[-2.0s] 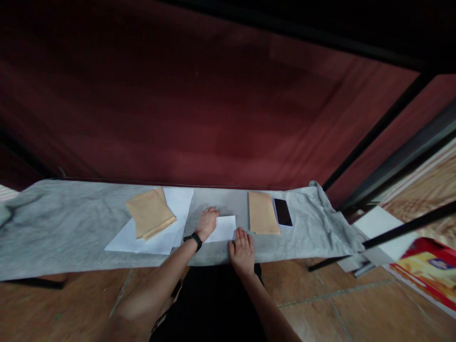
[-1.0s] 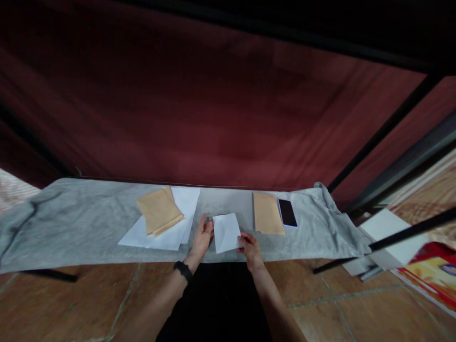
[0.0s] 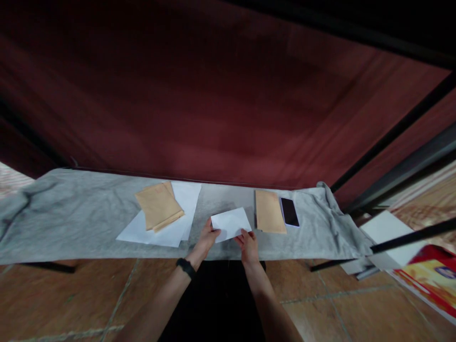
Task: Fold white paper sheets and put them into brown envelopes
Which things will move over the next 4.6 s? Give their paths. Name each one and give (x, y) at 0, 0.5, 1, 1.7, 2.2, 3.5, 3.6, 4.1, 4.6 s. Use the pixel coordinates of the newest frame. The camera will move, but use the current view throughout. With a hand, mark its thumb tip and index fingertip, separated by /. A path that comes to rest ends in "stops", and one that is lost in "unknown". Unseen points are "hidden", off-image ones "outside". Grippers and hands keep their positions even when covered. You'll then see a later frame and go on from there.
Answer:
left hand: (222, 232)/(219, 220) (217, 226)/(223, 216) (225, 236)/(229, 225) (226, 250)/(226, 233) (227, 250)/(226, 232) (228, 241)/(226, 225) (233, 239)/(230, 224) (210, 231)/(210, 218) (170, 224)/(173, 220)
right hand: (243, 230)/(243, 230) (244, 233)/(242, 225) (231, 237)/(231, 224) (227, 235)/(229, 223) (225, 226)/(228, 216) (234, 231)/(241, 218) stops

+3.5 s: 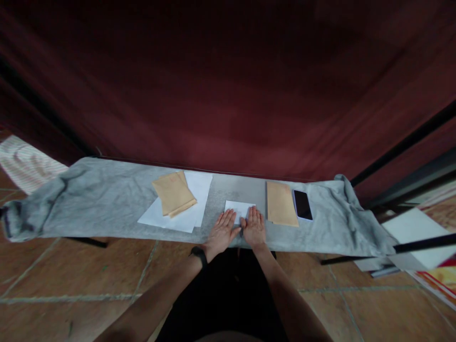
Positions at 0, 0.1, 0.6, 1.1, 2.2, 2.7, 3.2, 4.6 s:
brown envelope: (174, 193) (174, 193) (174, 193) (174, 191) (206, 212) (225, 235) (233, 235) (228, 233)
left hand: (238, 230)/(236, 215) (243, 228)/(241, 213) (221, 219)/(220, 206) (184, 210)/(186, 207) (217, 241)/(224, 236) (227, 264)/(239, 222) (234, 251)/(249, 224) (222, 247)/(235, 220)
right hand: (244, 220)/(251, 208) (244, 220)/(251, 209) (244, 220)/(251, 208) (244, 220)/(251, 208) (222, 229)/(216, 226) (246, 241)/(242, 238) (257, 238)/(255, 234) (257, 228)/(248, 229)

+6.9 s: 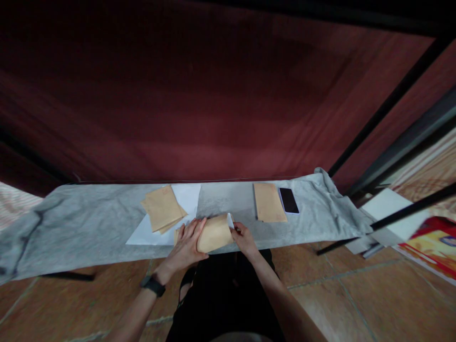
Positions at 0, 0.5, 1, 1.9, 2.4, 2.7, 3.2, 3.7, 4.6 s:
brown envelope: (204, 235) (210, 234) (214, 222) (225, 213) stops
left hand: (205, 253)/(205, 220) (208, 253)/(210, 219) (196, 238)/(189, 235) (221, 222)/(221, 209) (226, 234)/(231, 228) (228, 230)/(234, 221) (231, 204)/(230, 195) (229, 216)/(232, 208) (226, 256)/(228, 235)

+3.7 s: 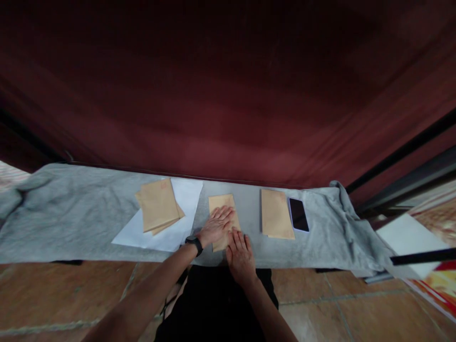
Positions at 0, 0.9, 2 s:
left hand: (230, 223)/(235, 214) (222, 272)/(228, 247) unknown
right hand: (228, 248)/(229, 233) (237, 245)/(232, 232) (221, 254)/(223, 237)

